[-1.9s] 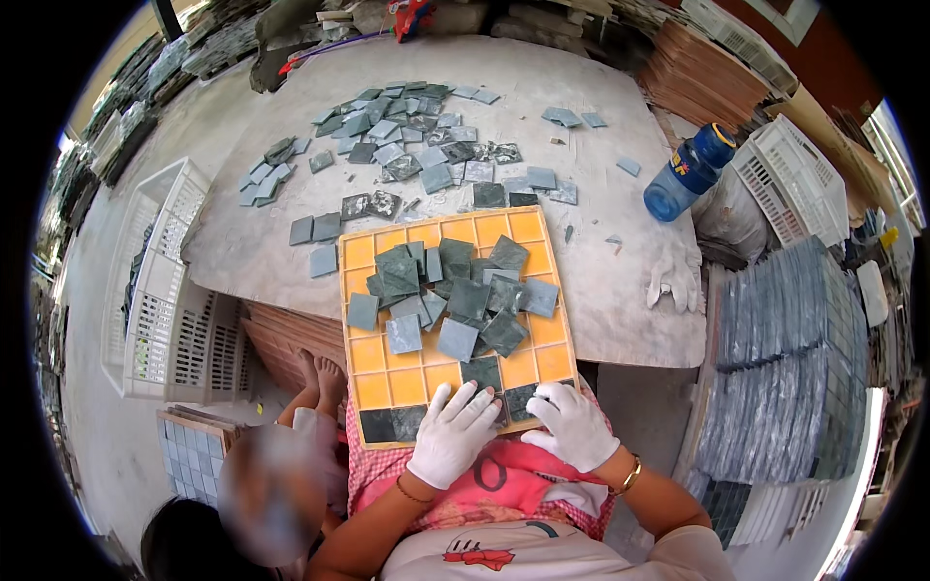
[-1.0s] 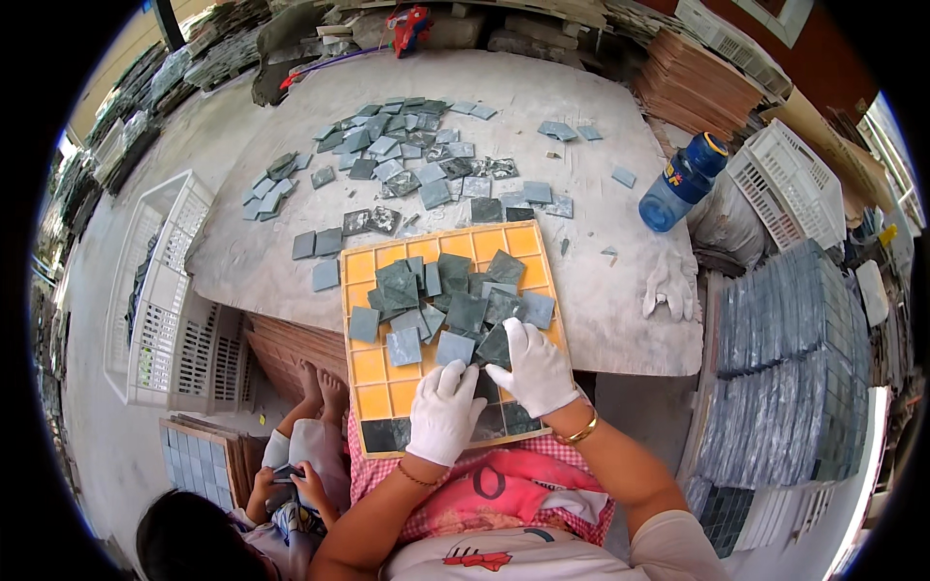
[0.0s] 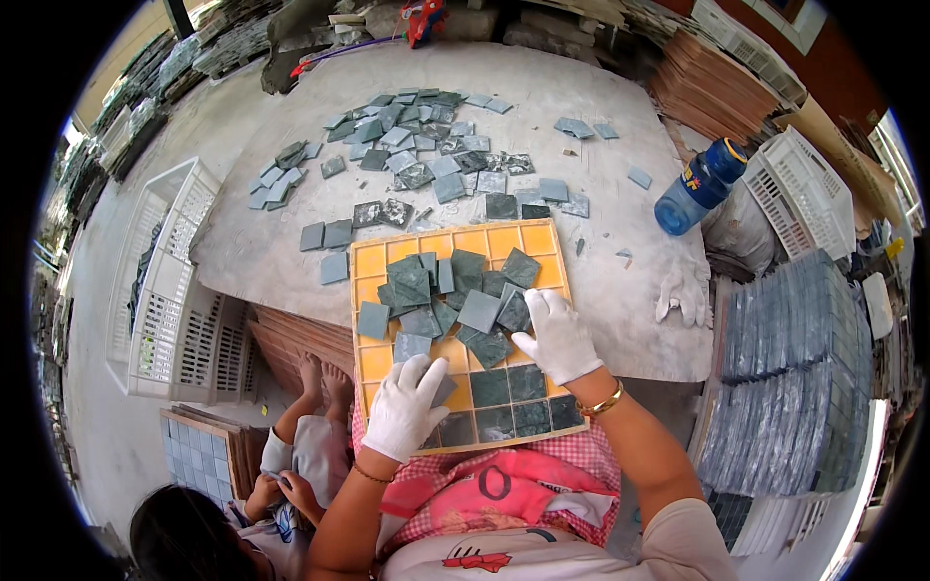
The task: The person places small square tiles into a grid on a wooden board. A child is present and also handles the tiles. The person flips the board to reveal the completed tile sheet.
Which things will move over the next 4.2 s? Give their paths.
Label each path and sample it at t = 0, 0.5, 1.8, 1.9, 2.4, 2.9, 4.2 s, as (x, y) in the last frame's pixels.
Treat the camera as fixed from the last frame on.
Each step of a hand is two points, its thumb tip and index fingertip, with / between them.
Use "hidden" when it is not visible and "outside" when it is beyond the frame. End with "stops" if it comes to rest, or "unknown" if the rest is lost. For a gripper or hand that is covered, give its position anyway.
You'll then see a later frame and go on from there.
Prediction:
gray-green square tile: (442, 389) (455, 397) hidden hidden hidden hidden (391, 392)
dark green square tile: hidden hidden (459, 387) (459, 383) (458, 388) (465, 390) (470, 418)
left hand: (442, 408)/(443, 366) (444, 421)/(453, 380) (409, 410)/(404, 392) (415, 427)/(405, 404) (425, 448)/(409, 413) (463, 427)/(449, 386) (381, 385)/(390, 377)
right hand: (519, 335)/(530, 296) (589, 385)/(581, 353) (468, 378)/(461, 365) (466, 380)/(464, 365) (475, 407)/(467, 386) (477, 428)/(473, 408) (465, 430)/(467, 407)

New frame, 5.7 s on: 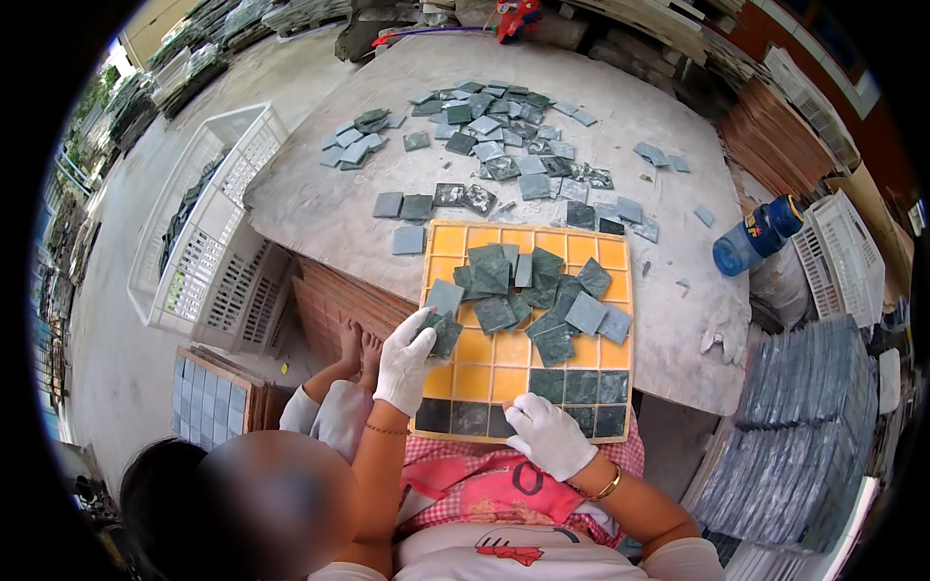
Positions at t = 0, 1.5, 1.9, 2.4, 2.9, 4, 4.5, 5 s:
black tile with white marbling: (449, 195) (449, 195) (449, 195) (449, 195) (449, 195) (452, 198) (506, 282) (558, 356)
plain dark gray tile: (388, 205) (388, 205) (388, 205) (388, 205) (388, 205) (392, 211) (413, 238) (439, 354)
gray-green square tile: (442, 336) (459, 367) (459, 383) (470, 384) stops
green veined square tile: (554, 344) (554, 344) (554, 344) (524, 340) (428, 375) (436, 383) stops
dark green square tile: hidden (521, 374) (502, 387) stops
left hand: (434, 331)/(438, 310) (457, 390)/(463, 347) (456, 407)/(459, 364) (427, 360)/(426, 335) (406, 328)/(408, 314) (390, 228)/(390, 193) (422, 259)/(401, 226) (434, 375)/(430, 333)
right hand: (512, 442)/(509, 416) (529, 366)/(527, 353) (509, 394)/(504, 375) (537, 354)/(552, 335) (455, 372)/(450, 358) (460, 211)/(465, 187) (519, 307)/(526, 274) (562, 373)/(567, 335)

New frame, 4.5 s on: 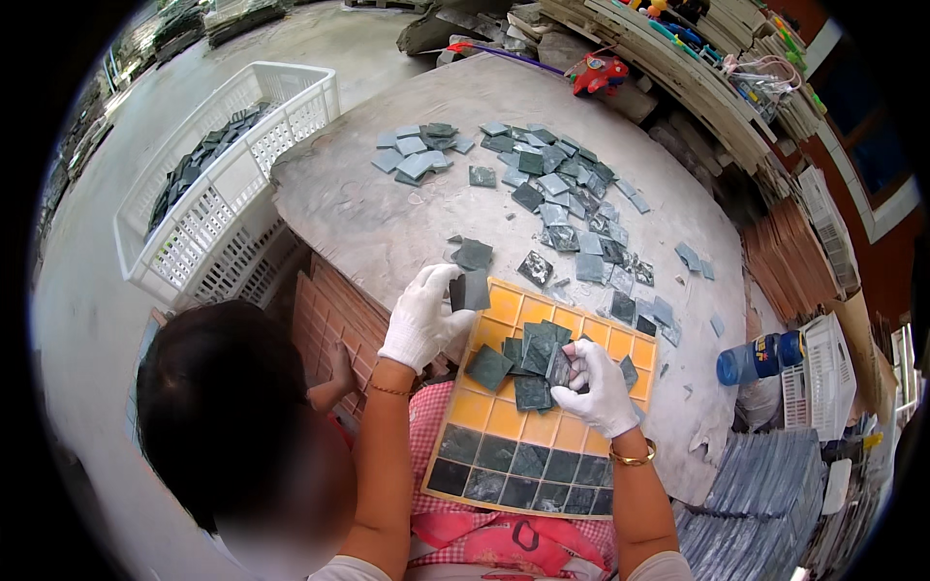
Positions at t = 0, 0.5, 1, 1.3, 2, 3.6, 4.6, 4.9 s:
black tile with white marbling: (559, 367) (582, 441) (597, 452) (568, 456) (582, 390) (568, 363) (656, 393) (649, 381)
plain dark gray tile: (469, 290) (471, 418) (468, 405) (467, 408) hidden (530, 400) (556, 389) (550, 390)
left hand: (469, 312)/(456, 271) (451, 431)/(461, 391) (451, 419)/(462, 385) (450, 422)/(460, 386) (531, 354)/(535, 323) (514, 383)/(519, 373) (528, 399)/(544, 366) (600, 388)/(620, 346)
right hand: (555, 387)/(568, 355) (572, 451)/(586, 419) (584, 465)/(603, 434) (554, 468)/(567, 434) (571, 408)/(586, 376) (551, 374)/(566, 348) (643, 403)/(660, 381) (638, 391)/(651, 366)

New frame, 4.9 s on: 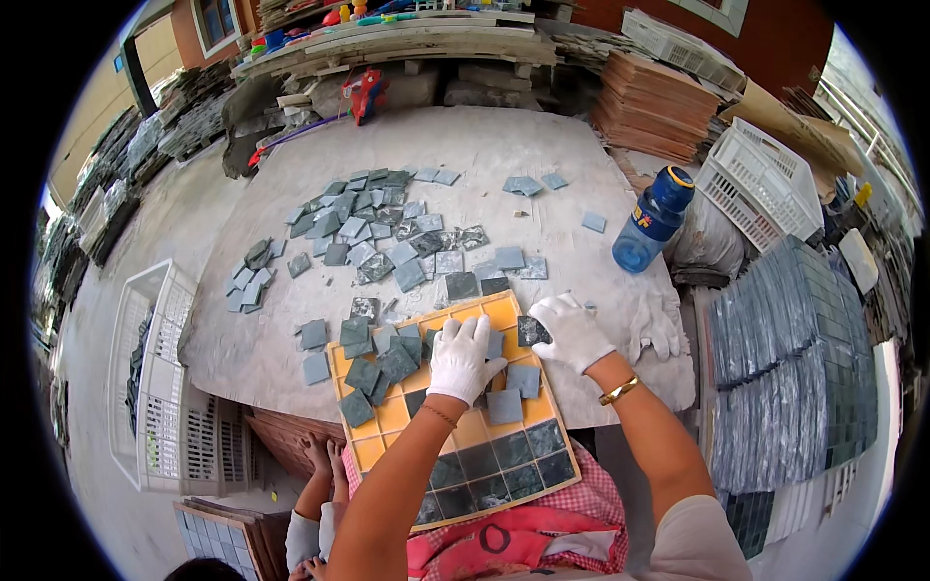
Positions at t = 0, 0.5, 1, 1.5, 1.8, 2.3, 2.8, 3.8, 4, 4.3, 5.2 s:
black tile with white marbling: (533, 331) (508, 347) stops
dark green square tile: (491, 344) (395, 423) (386, 427) (394, 450) (398, 448) (407, 443) hidden hidden hidden (399, 446) (399, 446)
blue-green square tile: (504, 405) (504, 405) (509, 403) (449, 424) (449, 426) (446, 433) stops
light blue square tile: (523, 381) (523, 381) (523, 381) (523, 381) (523, 381) hidden hidden (509, 393) (475, 413) (475, 424) (470, 427)
dark green square tile: (472, 387) (472, 387) (472, 387) (472, 387) (472, 387) (467, 387) (477, 396) (394, 454) (379, 449) (369, 450) hidden
left hand: (496, 365)/(485, 318) (396, 441)/(386, 399) (387, 447)/(381, 412) (397, 470)/(392, 436) (400, 468)/(397, 431) (411, 462)/(397, 430) (424, 462)/(408, 435) (390, 459)/(382, 431) (384, 457)/(369, 427) (366, 455)/(365, 429) (342, 417)/(345, 398)
right hand: (538, 344)/(534, 313) (508, 366)/(500, 338) (511, 422)/(507, 386) (450, 438)/(445, 413) (445, 423)/(437, 411) (473, 397)/(473, 373) (489, 415)/(487, 375) (517, 388)/(512, 369) (483, 406)/(475, 389) (483, 434)/(475, 412) (493, 378)/(481, 342)

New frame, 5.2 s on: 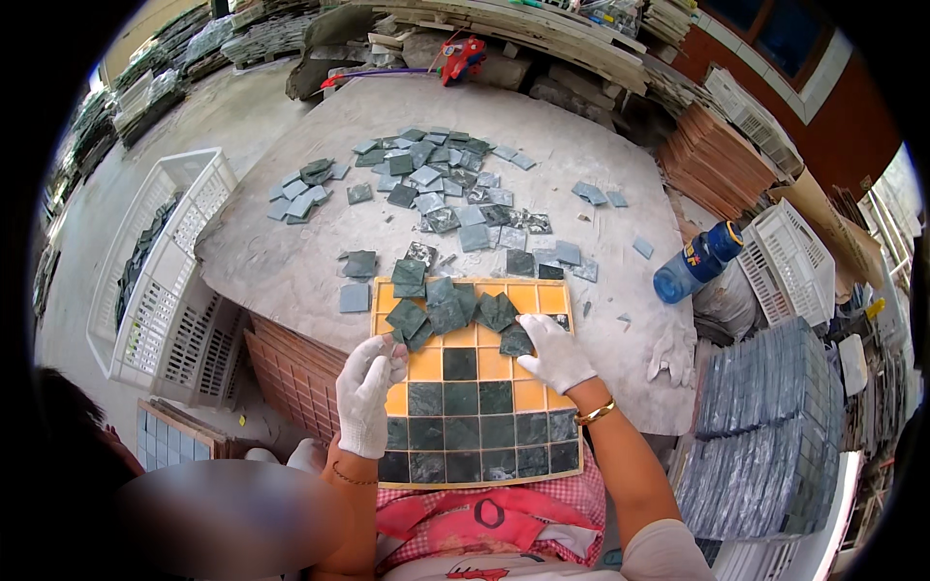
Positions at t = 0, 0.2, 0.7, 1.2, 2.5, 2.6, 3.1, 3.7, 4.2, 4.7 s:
green veined square tile: (516, 340) (527, 360) (528, 396) stops
dark green square tile: (498, 311) (498, 311) (498, 311) (492, 312) hidden hidden (561, 392) stops
gray-green square tile: (389, 349) (389, 349) (389, 349) (389, 349) (387, 390) (386, 401) hidden hidden hidden hidden
dark green square tile: hidden (406, 318) (406, 318) (406, 318) (406, 318) (406, 318) (405, 316) (391, 363) stops
dark green square tile: hidden hidden (418, 337) (418, 337) (418, 337) (418, 337) (417, 334) (414, 330) (420, 330) (424, 364)
left hand: (378, 354)/(384, 336) (387, 393)/(392, 376) (430, 425)/(427, 389) (443, 447)/(427, 401) (386, 412)/(381, 372) (386, 419)/(380, 380) (411, 422)/(391, 387) (382, 398)/(363, 362) (424, 399)/(415, 357) (410, 381)/(403, 346)
right hand: (523, 358)/(523, 321) (534, 379)/(532, 342) (527, 413)/(529, 384) (490, 335)/(511, 306) (529, 389)/(527, 361) (509, 389)/(507, 361) (415, 337)/(421, 309) (423, 361)/(414, 334) (438, 342)/(431, 311) (439, 375)/(428, 345)

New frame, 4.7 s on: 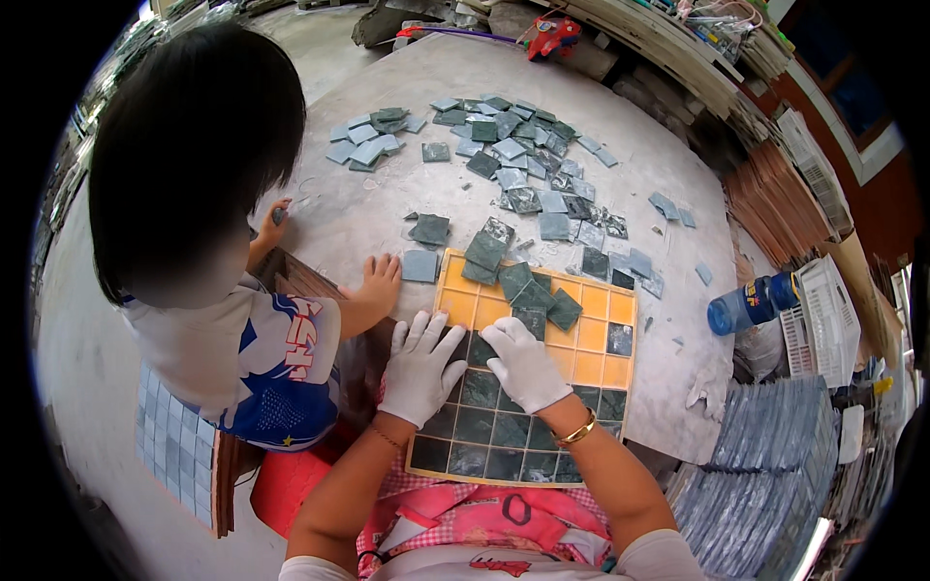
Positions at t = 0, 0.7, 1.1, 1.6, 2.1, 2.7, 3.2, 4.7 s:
dark green square tile: (529, 320) (540, 321) (560, 363) stops
dark green square tile: (562, 309) (562, 309) (562, 309) (557, 307) (582, 368) (583, 367) (584, 366) hidden
dark green square tile: hidden (525, 299) (525, 299) (527, 304) (564, 327) (604, 365) hidden hidden
gray-green square tile: (516, 280) (516, 280) (516, 280) (516, 280) (516, 280) (516, 280) (516, 280) (587, 303)
left hand: (459, 364)/(460, 326) (490, 382)/(490, 337) (494, 418)/(492, 367) (513, 318)/(539, 285) (560, 347)/(564, 306) (584, 376)/(593, 334) (605, 439)/(614, 393) (580, 319)/(582, 281)
right hand: (492, 363)/(487, 330) (535, 342)/(548, 303) (547, 378)/(557, 349) (549, 326)/(566, 294) (574, 385)/(579, 356) (623, 388)/(630, 370) (600, 327)/(602, 313) (598, 318)/(605, 295)

